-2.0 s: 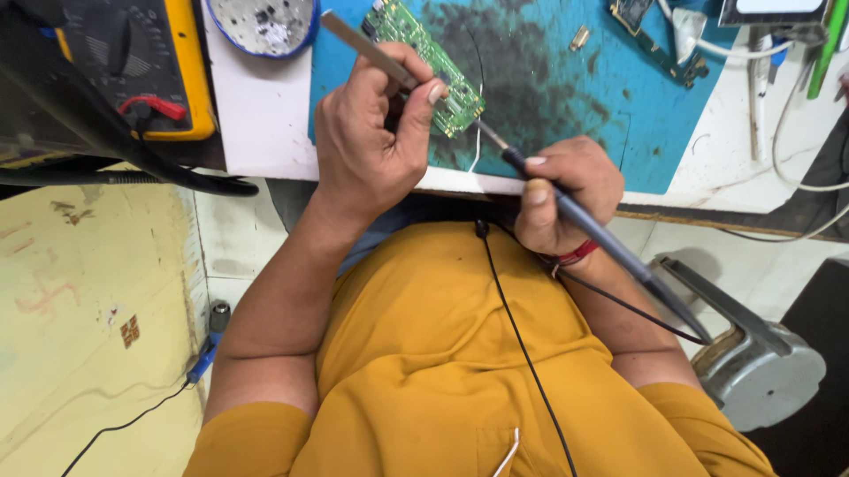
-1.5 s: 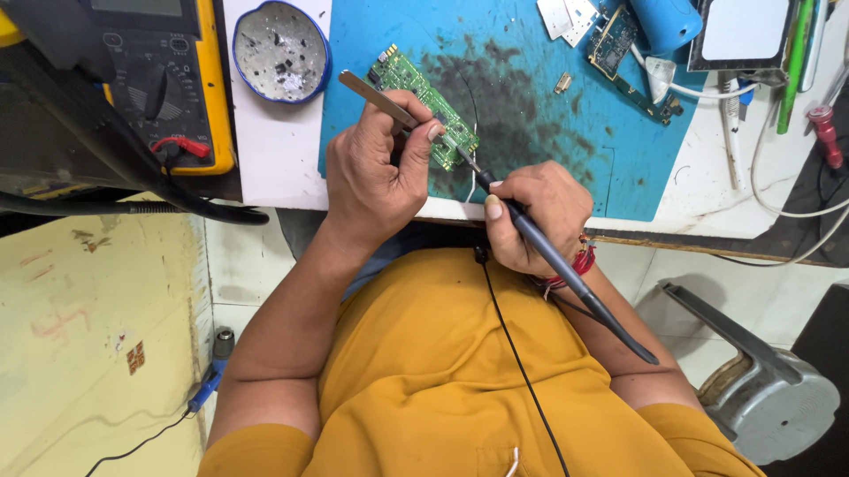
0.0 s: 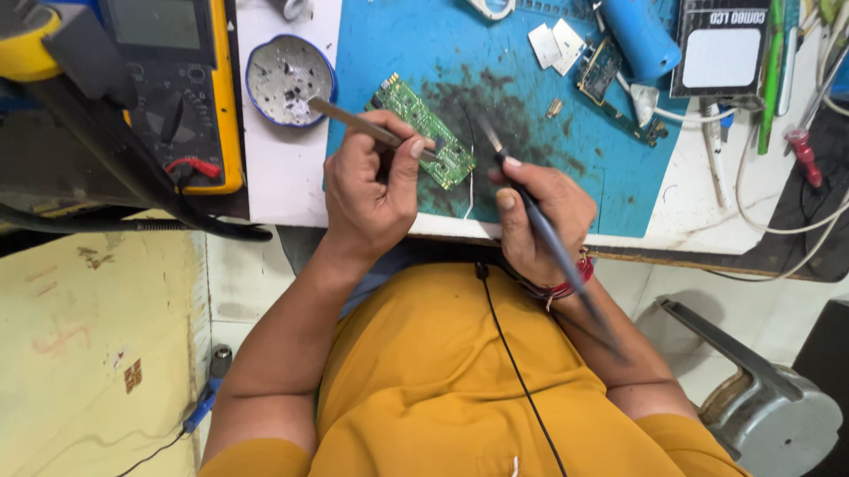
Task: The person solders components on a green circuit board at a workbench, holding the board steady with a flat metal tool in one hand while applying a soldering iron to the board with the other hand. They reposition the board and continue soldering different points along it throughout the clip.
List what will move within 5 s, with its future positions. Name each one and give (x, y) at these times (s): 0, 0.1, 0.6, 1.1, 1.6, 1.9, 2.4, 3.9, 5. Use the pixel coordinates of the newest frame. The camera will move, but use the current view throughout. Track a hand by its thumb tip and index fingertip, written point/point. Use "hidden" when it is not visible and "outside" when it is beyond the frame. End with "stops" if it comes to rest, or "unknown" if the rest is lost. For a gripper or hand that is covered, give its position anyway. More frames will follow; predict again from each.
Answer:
metal tweezers: (374, 131) (367, 128) (236, 134) (229, 118) (225, 113) (221, 128) (384, 145) stops
soldering iron: (547, 238) (514, 218) (490, 201) (496, 204) (498, 203) (521, 211) (557, 252) (545, 259) (536, 261)
left hand: (421, 138)/(408, 131) (416, 137)/(403, 129) (305, 116)/(283, 109) (281, 93)/(261, 92) (277, 92)/(258, 93) (278, 105)/(255, 105) (435, 144)/(419, 140) stops
right hand: (499, 184)/(509, 164) (481, 180)/(489, 152) (449, 194)/(472, 152) (452, 192)/(476, 153) (454, 190)/(479, 151) (485, 187)/(522, 146) (502, 203)/(509, 195) (488, 201)/(493, 192) (485, 210)/(492, 199)

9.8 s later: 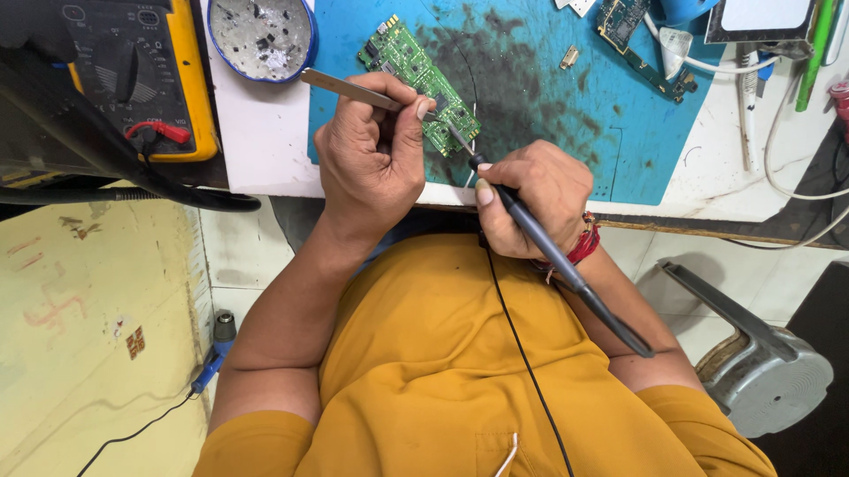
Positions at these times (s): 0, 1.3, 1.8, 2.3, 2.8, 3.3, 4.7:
soldering iron: (537, 235) (539, 237) (546, 238) (546, 238) (544, 239) (560, 204) (543, 241)
left hand: (424, 100)/(407, 90) (424, 100)/(407, 90) (423, 100)/(407, 90) (423, 100)/(407, 89) (423, 100)/(406, 90) (421, 101)/(404, 91) (433, 106)/(417, 105)
right hand: (487, 176)/(494, 172) (491, 180)/(497, 174) (492, 180)/(501, 174) (492, 182)/(501, 178) (492, 183)/(500, 178) (514, 150)/(521, 134) (490, 180)/(503, 179)

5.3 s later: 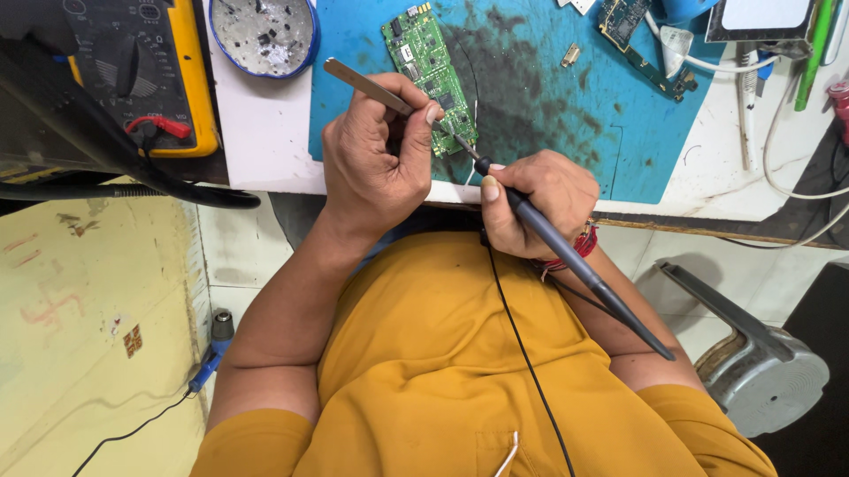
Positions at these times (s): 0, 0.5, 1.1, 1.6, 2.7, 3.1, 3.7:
soldering iron: (552, 237) (532, 243) (533, 243) (533, 239) stops

